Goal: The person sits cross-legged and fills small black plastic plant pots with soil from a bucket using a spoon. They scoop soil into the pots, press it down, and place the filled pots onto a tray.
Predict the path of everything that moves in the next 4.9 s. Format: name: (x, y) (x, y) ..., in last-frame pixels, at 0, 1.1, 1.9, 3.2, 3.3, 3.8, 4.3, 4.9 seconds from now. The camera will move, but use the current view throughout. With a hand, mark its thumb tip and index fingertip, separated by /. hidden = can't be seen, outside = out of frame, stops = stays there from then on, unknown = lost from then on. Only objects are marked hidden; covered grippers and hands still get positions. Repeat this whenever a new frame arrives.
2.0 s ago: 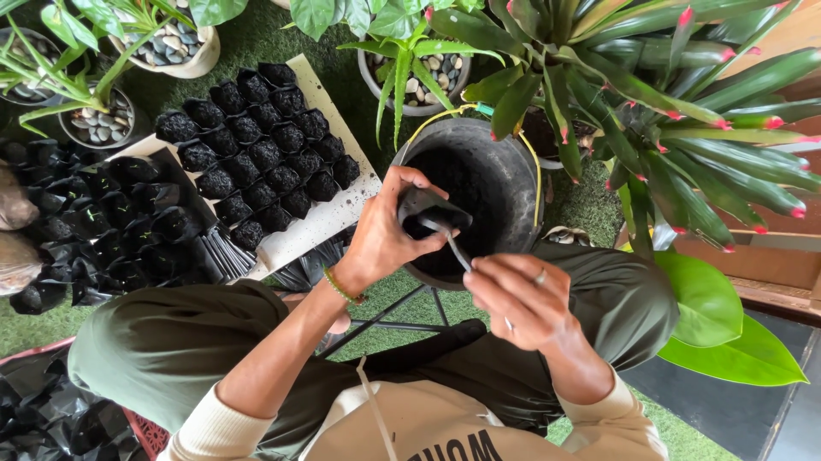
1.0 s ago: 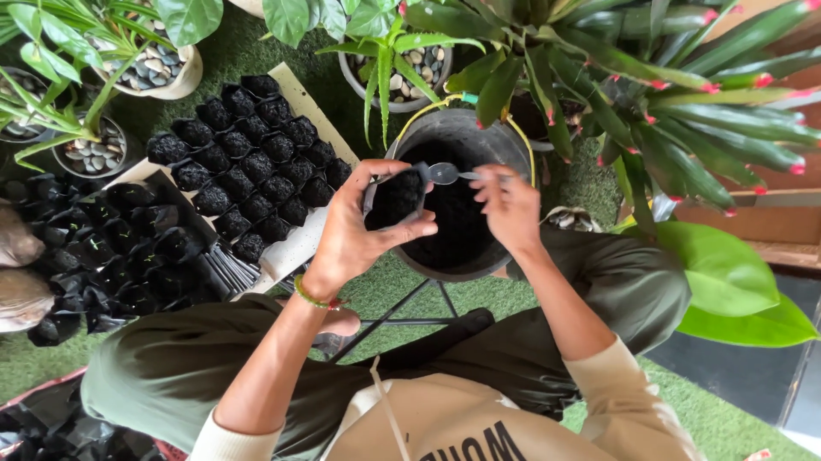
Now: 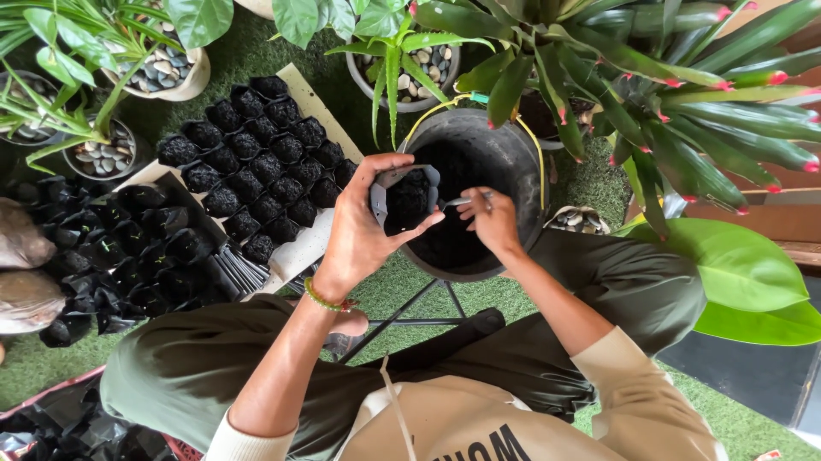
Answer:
small black plastic plant pot: (404, 200) (442, 208) (434, 199) (435, 208) (438, 208) (433, 205) stops
metal spoon: (459, 201) (489, 213) (468, 222) (470, 249) (477, 234) (485, 225) (474, 236) (544, 177)
left hand: (443, 219)/(413, 156) (468, 232)/(455, 173) (456, 225)/(441, 161) (456, 235)/(446, 170) (455, 235)/(444, 172) (455, 228)/(442, 164) (453, 232)/(445, 171) (452, 224)/(428, 167)
right hand: (474, 193)/(463, 195) (521, 235)/(502, 225) (488, 269)/(479, 254) (492, 292)/(480, 276) (498, 283)/(488, 267) (500, 277)/(491, 259) (497, 276)/(487, 262) (622, 194)/(596, 184)

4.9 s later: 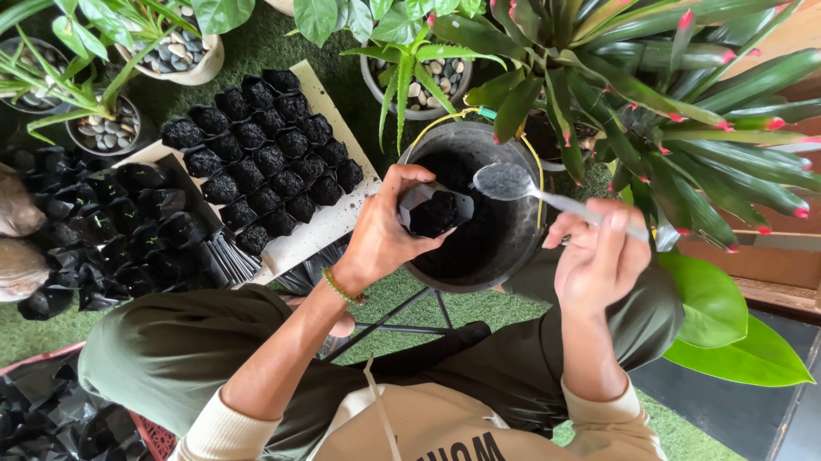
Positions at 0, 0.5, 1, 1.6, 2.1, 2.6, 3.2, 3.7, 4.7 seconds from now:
small black plastic plant pot: (432, 211) (411, 214) (383, 201) (397, 202) (421, 199) (436, 216) (438, 214) (428, 204) (432, 214)
metal spoon: (545, 196) (473, 190) (440, 209) (461, 207) (533, 199) (518, 219) (476, 238) (471, 262) (461, 266)
left hand: (450, 233)/(432, 175) (443, 240)/(419, 173) (423, 222)/(397, 167) (434, 224)/(405, 166) (444, 220)/(424, 164) (446, 238)/(442, 188) (464, 240)/(451, 184) (449, 235)/(443, 168) (449, 242)/(443, 180)
right hand: (620, 220)/(595, 208) (495, 192)/(485, 189) (449, 210)/(444, 207) (486, 201)/(472, 203) (596, 192)/(561, 193) (575, 213)/(544, 216) (489, 269)/(481, 257) (489, 309)/(482, 293) (476, 310)/(469, 295)

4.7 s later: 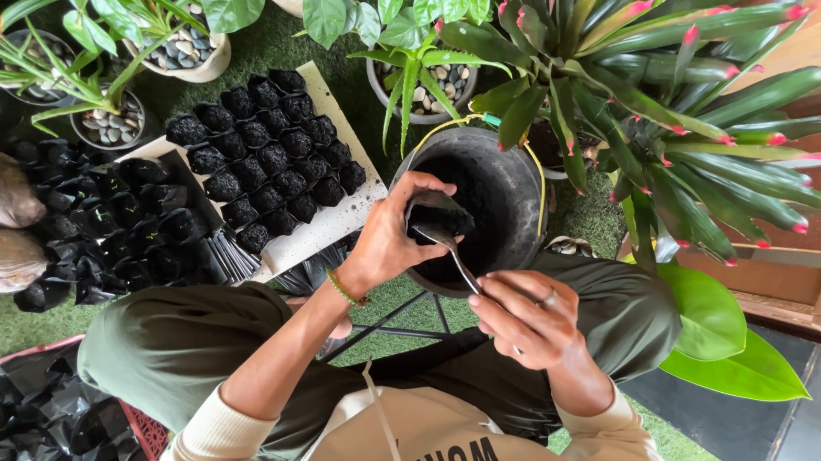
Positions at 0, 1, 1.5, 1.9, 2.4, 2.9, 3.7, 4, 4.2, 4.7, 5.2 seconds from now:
small black plastic plant pot: (436, 218) (436, 216) (434, 215) (437, 215) (439, 218) (433, 217) (409, 200) (408, 199) (405, 194) (432, 206) (441, 216)
metal spoon: (464, 270) (482, 271) (473, 264) (475, 256) (481, 251) (549, 203) (459, 227) (460, 230) (473, 216) (546, 209) (525, 228)
left hand: (452, 245)/(448, 183) (456, 246)/(450, 179) (452, 242)/(445, 173) (453, 244)/(450, 178) (457, 245)/(442, 182) (456, 243)/(436, 185) (439, 222)/(417, 157) (440, 229)/(416, 160) (436, 222)/(408, 159) (457, 227)/(441, 169) (468, 241)/(454, 189)
right hand: (478, 314)/(472, 299) (496, 317)/(488, 298) (491, 315)/(485, 299) (488, 298)/(482, 283) (487, 298)/(482, 284) (615, 231)/(594, 221) (474, 220)/(467, 222) (475, 222)/(464, 227) (499, 209)/(485, 211) (610, 211)/(577, 208) (577, 228)/(543, 229)

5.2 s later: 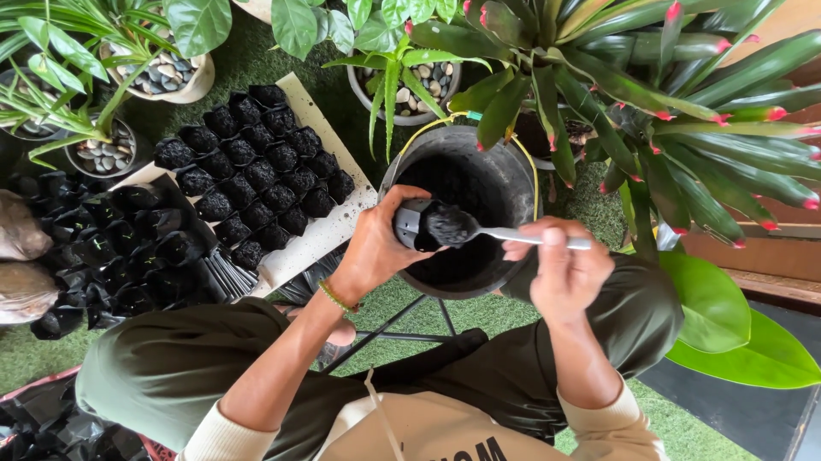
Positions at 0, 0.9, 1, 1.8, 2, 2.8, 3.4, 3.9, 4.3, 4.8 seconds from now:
small black plastic plant pot: (418, 224) (385, 227) (388, 229) (394, 231) (394, 231) (393, 230) (393, 223) (396, 230) (388, 222) (388, 218)
metal spoon: (500, 233) (416, 281) (434, 274) (429, 285) (425, 276) (422, 282) (423, 268) (432, 265) (427, 261) (519, 187)
left hand: (448, 248)/(430, 196) (414, 261)/(389, 191) (416, 263)/(394, 190) (422, 255)/(405, 189) (421, 257)/(404, 193) (419, 261)/(400, 201) (411, 255)/(395, 185) (416, 255)/(396, 189) (415, 247)/(393, 181) (411, 243)/(393, 178)
right hand: (552, 230)/(520, 232) (433, 348)/(432, 317) (452, 344)/(450, 313) (443, 349)/(443, 323) (437, 333)/(435, 311) (439, 333)/(434, 315) (448, 322)/(438, 303) (455, 321)/(444, 303) (446, 316)/(438, 296) (596, 208)/(561, 191)

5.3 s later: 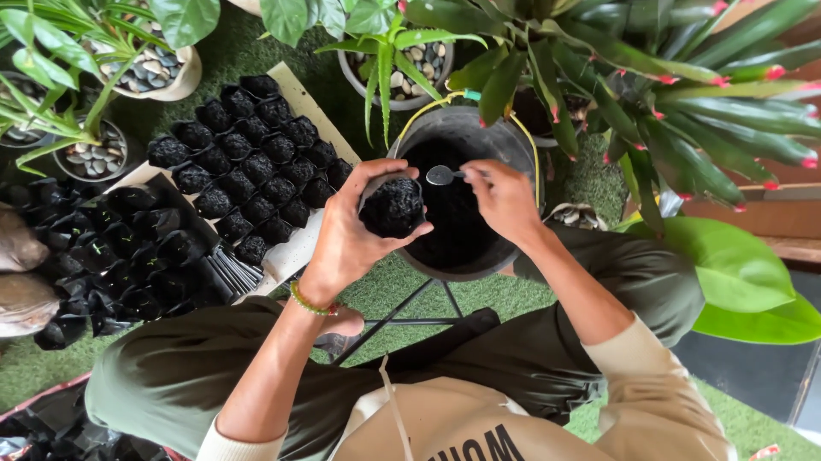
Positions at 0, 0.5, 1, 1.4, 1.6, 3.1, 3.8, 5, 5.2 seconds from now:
small black plastic plant pot: (391, 206) (394, 203) (392, 202) (396, 196) (403, 194) (408, 208) stops
metal spoon: (459, 174) (441, 196) (451, 197) (487, 165) (517, 160) (448, 243) (450, 248) (454, 241) (454, 254)
right hand: (469, 169)/(464, 165) (446, 197)/(442, 193) (470, 188)/(460, 191) (534, 152)/(513, 156) (578, 143)/(548, 146) (475, 294)/(465, 274) (477, 301)/(469, 280) (481, 290)/(472, 274) (483, 302)/(476, 284)

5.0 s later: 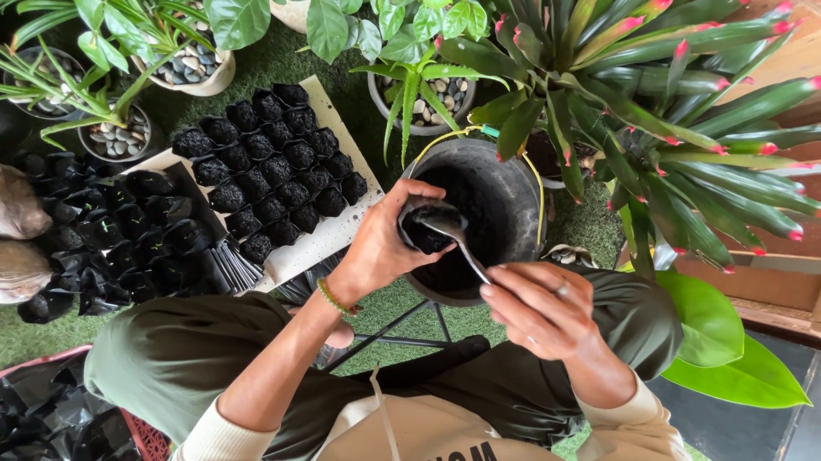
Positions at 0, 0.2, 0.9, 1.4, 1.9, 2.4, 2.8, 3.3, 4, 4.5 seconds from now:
small black plastic plant pot: (430, 225) (428, 225) (429, 227) (422, 218) (407, 215) (406, 211) (419, 214) (430, 216) (439, 223) (435, 228)
metal spoon: (471, 259) (469, 271) (476, 253) (493, 193) (480, 231) (464, 236) (511, 203) (543, 207) (490, 242) (475, 255)
left hand: (451, 251)/(442, 189) (445, 249)/(435, 194) (449, 251)/(438, 196) (450, 239)/(434, 177) (445, 232)/(417, 176) (437, 230)/(414, 174) (446, 232)/(428, 177) (452, 237)/(436, 184) (461, 253)/(455, 194) (455, 253)/(445, 197)
right hand: (492, 308)/(485, 292) (491, 320)/(486, 303) (507, 293)/(501, 283) (533, 194)/(516, 194) (485, 222)/(480, 223) (483, 228)/(471, 232) (553, 200)/(532, 199) (600, 206)/(572, 203) (514, 284)/(504, 269) (492, 304)/(489, 291)

